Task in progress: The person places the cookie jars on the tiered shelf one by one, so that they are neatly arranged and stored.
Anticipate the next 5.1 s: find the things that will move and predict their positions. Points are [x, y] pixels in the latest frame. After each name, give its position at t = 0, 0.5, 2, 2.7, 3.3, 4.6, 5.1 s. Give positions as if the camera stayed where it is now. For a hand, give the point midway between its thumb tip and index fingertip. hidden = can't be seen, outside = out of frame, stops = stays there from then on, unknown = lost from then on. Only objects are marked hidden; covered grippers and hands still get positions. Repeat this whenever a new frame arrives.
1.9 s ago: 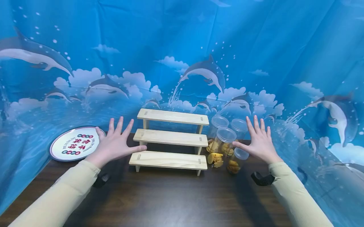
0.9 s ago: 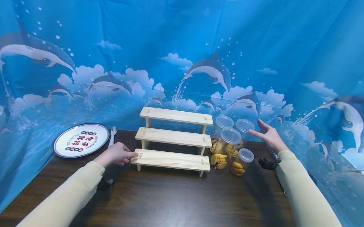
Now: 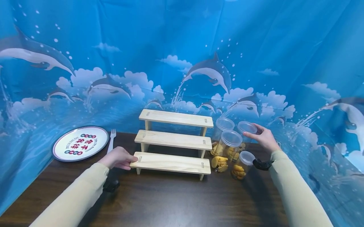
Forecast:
tall clear cookie jar: [242, 137] [247, 136] [239, 98] [189, 90] [168, 97] stops
right hand: [245, 128] [252, 124] [247, 77] [192, 70] [169, 76] [192, 81] [222, 96]

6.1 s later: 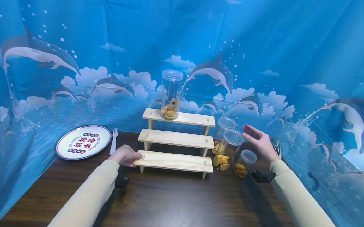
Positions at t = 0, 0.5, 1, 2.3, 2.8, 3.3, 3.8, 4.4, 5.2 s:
tall clear cookie jar: [227, 150] [227, 151] [227, 151] [231, 148] [232, 131] [226, 117] [213, 105] [206, 99] [202, 99]
right hand: [241, 129] [237, 136] [233, 138] [238, 133] [240, 117] [235, 99] [219, 86] [212, 81] [207, 81]

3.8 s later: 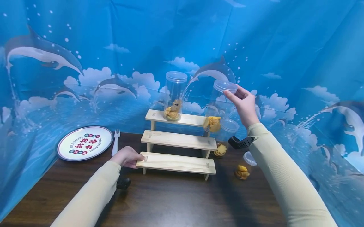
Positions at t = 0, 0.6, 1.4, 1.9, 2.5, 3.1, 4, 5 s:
tall clear cookie jar: [218, 107] [210, 101] [204, 100] [209, 99] stops
right hand: [224, 88] [216, 83] [211, 83] [215, 86] [231, 103] [232, 118] [228, 124] [232, 122]

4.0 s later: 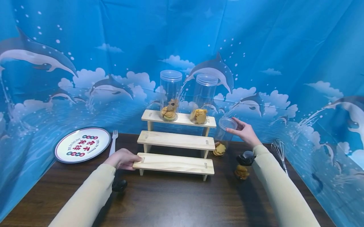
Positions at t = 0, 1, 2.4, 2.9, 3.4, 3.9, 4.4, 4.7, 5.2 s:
tall clear cookie jar: [224, 137] [226, 135] [232, 121] [211, 121] [189, 122] [172, 122] [170, 120] stops
right hand: [226, 123] [230, 121] [241, 102] [218, 101] [193, 102] [174, 102] [171, 100] stops

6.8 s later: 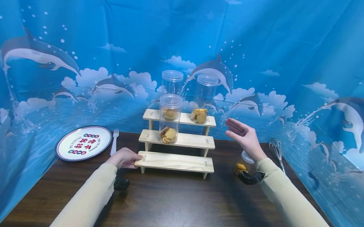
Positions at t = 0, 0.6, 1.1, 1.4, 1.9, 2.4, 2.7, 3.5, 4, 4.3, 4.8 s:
small clear cookie jar: [244, 164] [244, 164] [247, 164] [246, 164] [247, 164] [246, 164] [246, 159] [232, 144] [221, 134] [214, 133] [203, 130]
right hand: [224, 125] [248, 143] [247, 154] [244, 154] [245, 155] [245, 154] [245, 150] [233, 134] [223, 123] [216, 121] [205, 120]

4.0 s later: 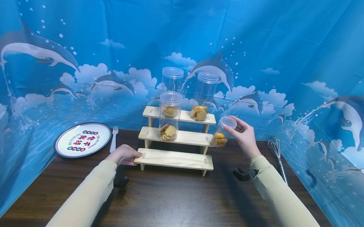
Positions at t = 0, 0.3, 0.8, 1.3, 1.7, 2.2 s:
small clear cookie jar: [223, 132] [216, 131] [206, 129] [198, 128] stops
right hand: [223, 121] [216, 119] [205, 117] [197, 118] [198, 116] [199, 115]

